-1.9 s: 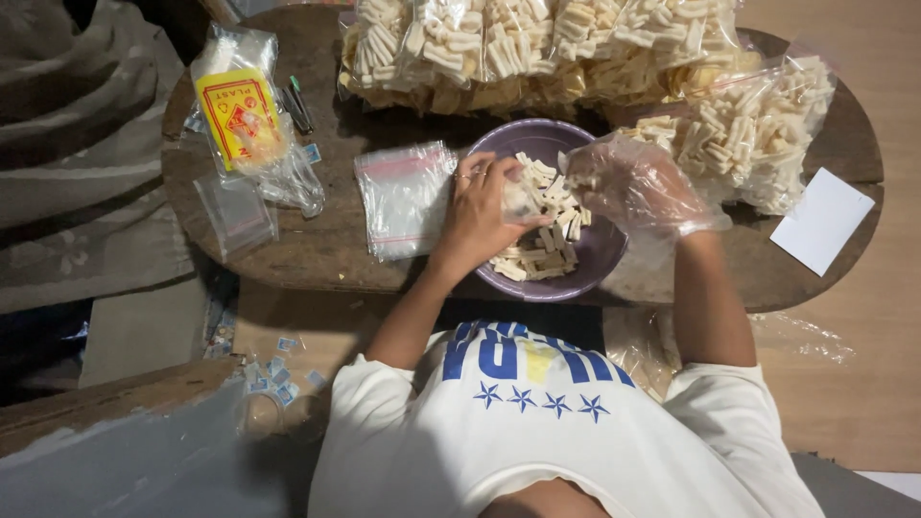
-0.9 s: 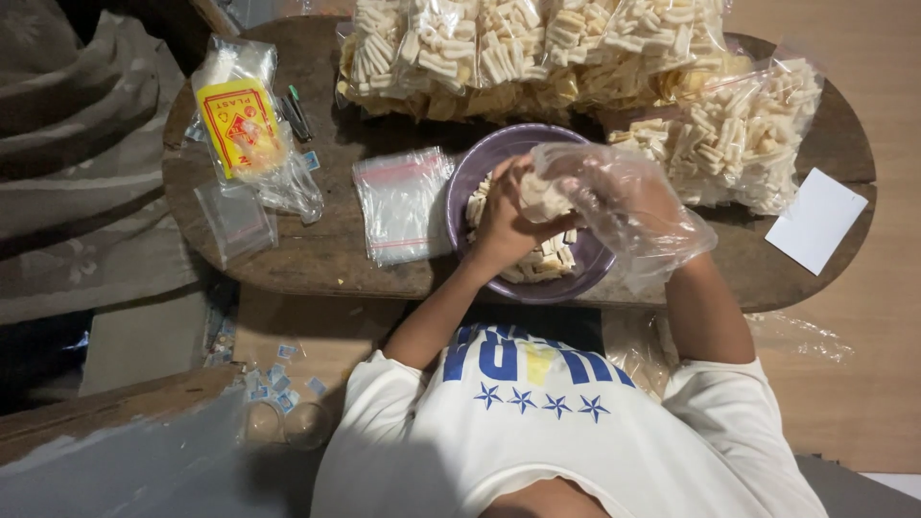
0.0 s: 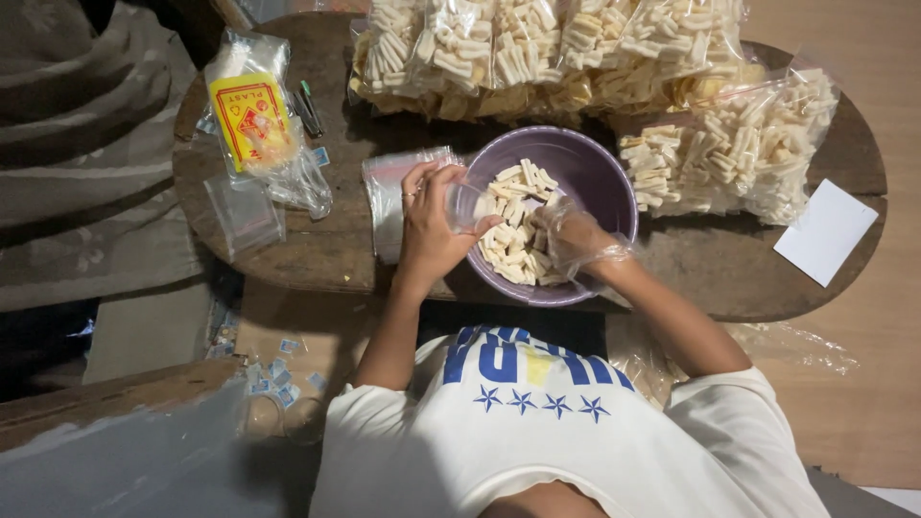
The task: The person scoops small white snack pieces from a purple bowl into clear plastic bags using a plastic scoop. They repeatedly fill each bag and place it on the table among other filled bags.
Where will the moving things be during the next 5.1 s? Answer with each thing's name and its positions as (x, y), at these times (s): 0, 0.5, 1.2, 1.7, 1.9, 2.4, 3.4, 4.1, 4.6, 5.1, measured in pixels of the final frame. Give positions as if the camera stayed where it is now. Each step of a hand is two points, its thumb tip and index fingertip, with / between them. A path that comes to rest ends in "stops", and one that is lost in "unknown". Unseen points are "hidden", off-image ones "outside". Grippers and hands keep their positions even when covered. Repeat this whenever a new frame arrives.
clear plastic bag of white snack sticks: (460, 204) (516, 205) (574, 216) (571, 211) (562, 202) (453, 184) (495, 204) (577, 216) stops
left hand: (503, 222)/(463, 173) (546, 224)/(526, 179) (599, 254)/(580, 183) (601, 243)/(570, 178) (592, 229)/(566, 168) (490, 192)/(444, 143) (510, 217)/(503, 180) (601, 243)/(591, 191) stops
right hand: (547, 234)/(552, 226) (569, 189)/(575, 167) (633, 144)/(612, 160) (592, 159)/(607, 145) (594, 160)/(609, 140) (538, 277)/(535, 232) (540, 231)/(546, 215) (609, 170)/(625, 184) (592, 174)/(628, 180) (633, 163)/(595, 180)

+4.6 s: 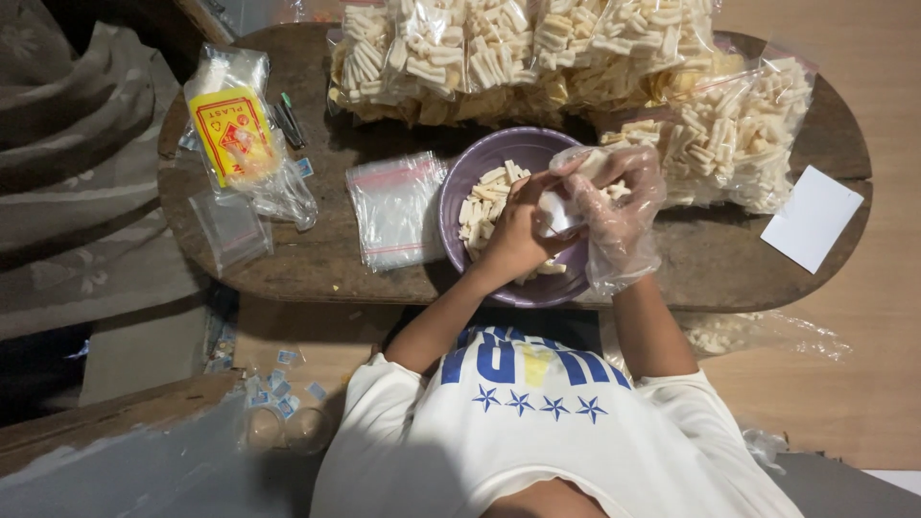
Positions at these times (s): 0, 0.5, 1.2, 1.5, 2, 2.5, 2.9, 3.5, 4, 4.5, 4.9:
clear plastic bag of white snack sticks: (558, 213) (559, 212) (426, 204) (416, 208) (514, 207) (554, 213) (549, 207) (514, 191) (488, 197) (518, 218) (514, 242)
left hand: (588, 240)/(569, 180) (584, 242)/(565, 183) (455, 217)/(425, 155) (448, 221)/(412, 157) (513, 235)/(518, 175) (576, 240)/(562, 179) (573, 243)/(549, 177) (547, 208)/(525, 152) (516, 214)/(485, 148) (537, 249)/(536, 167) (503, 256)/(556, 173)
right hand: (562, 173)/(599, 178) (601, 161)/(567, 178) (519, 275)/(523, 229) (508, 275)/(515, 241) (549, 235)/(554, 205) (567, 160)/(586, 149) (565, 185)/(582, 169) (589, 152)/(587, 133) (558, 217)/(562, 217) (573, 198)/(557, 192) (563, 212)/(555, 206)

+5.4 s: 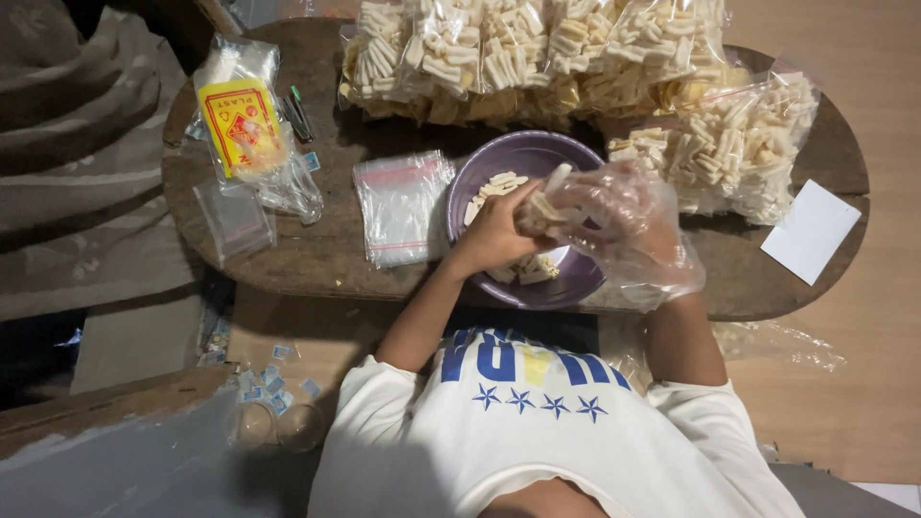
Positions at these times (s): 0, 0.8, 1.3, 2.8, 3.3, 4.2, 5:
clear plastic bag of white snack sticks: (537, 219) (535, 220) (542, 231) (537, 238) (540, 241) (529, 240) (530, 240)
left hand: (560, 255)/(558, 193) (558, 252)/(554, 199) (554, 226)/(562, 201) (569, 247)/(569, 214) (564, 239)/(554, 230) (552, 217)/(553, 207) (535, 202)/(532, 202)
right hand: (561, 228)/(571, 194) (572, 207)/(578, 197) (581, 204)/(578, 208) (555, 230)/(554, 207) (543, 221)/(541, 204) (563, 218)/(567, 214) (557, 207)/(565, 197)

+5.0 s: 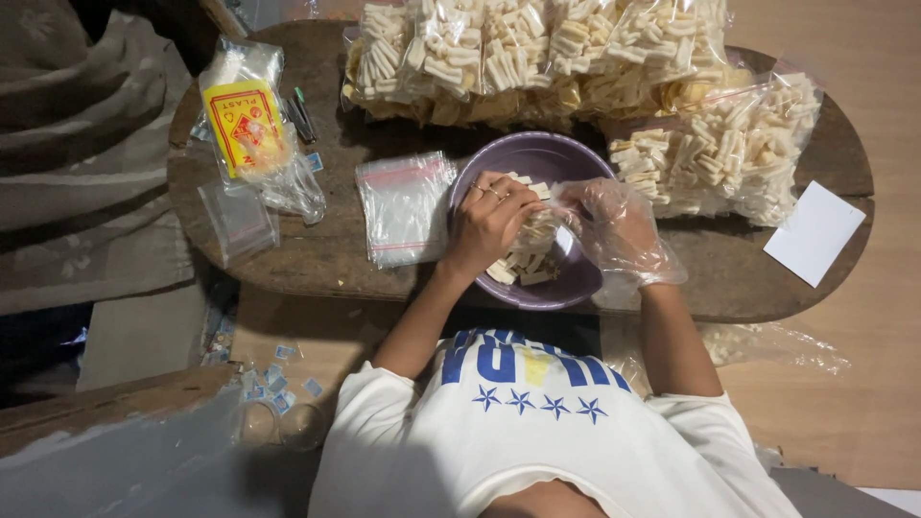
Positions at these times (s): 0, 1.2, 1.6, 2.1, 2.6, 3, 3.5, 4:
left hand: (538, 204)/(535, 203) (522, 205)/(524, 206) (518, 206)/(514, 199) (513, 212)/(512, 204) (509, 211)/(508, 211) (518, 214)/(518, 211) (522, 214)/(523, 214) (524, 223)/(525, 220)
right hand: (560, 209)/(568, 199) (546, 210)/(551, 200) (541, 210)/(546, 201) (539, 215)/(541, 205) (540, 213)/(544, 209) (545, 210)/(547, 205) (542, 216)/(546, 214) (550, 219)/(560, 222)

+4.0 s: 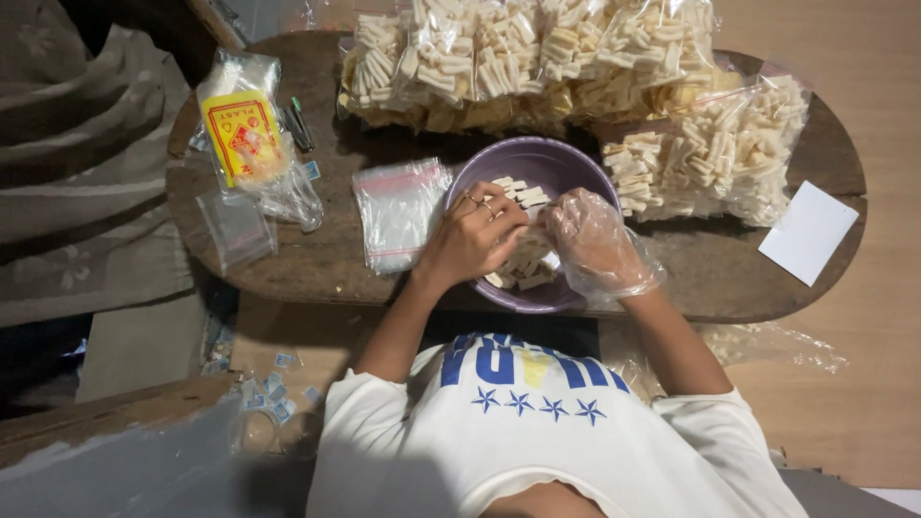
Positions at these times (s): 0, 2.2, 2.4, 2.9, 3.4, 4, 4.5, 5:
clear plastic bag of white snack sticks: (527, 253) hidden (433, 56) (423, 66) stops
clear plastic zip bag: hidden hidden hidden (405, 212) (403, 212) (368, 192) (506, 196) (520, 193)
right hand: (546, 224)/(556, 226) (636, 241)/(616, 236) (618, 236)/(601, 237) (568, 235)/(573, 234) (553, 236)/(564, 238) (551, 242)/(563, 241) (517, 251)/(529, 228) (519, 248)/(530, 229)

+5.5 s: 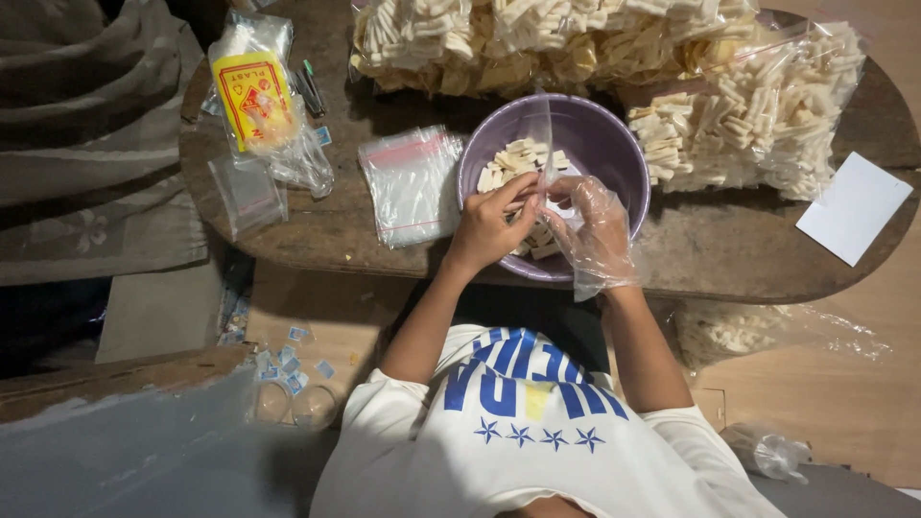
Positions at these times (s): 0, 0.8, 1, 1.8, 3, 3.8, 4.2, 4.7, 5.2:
clear plastic zip bag: (543, 151) (538, 151) (542, 153) (558, 195) (519, 221) (436, 206) (469, 199) (506, 194) (553, 191)
left hand: (533, 203)/(539, 179) (531, 200)/(538, 187) (530, 199)/(538, 191) (548, 224)/(556, 213) (541, 258)/(516, 185) (468, 215)/(437, 162) (487, 215)/(475, 175) (517, 217)/(504, 169) (552, 227)/(544, 172)
right hand: (535, 206)/(548, 186) (537, 204)/(546, 189) (548, 199)/(550, 194) (550, 217)/(544, 200) (549, 260)/(541, 199) (524, 252)/(515, 206) (531, 258)/(520, 230) (559, 240)/(541, 195) (570, 219)/(557, 173)

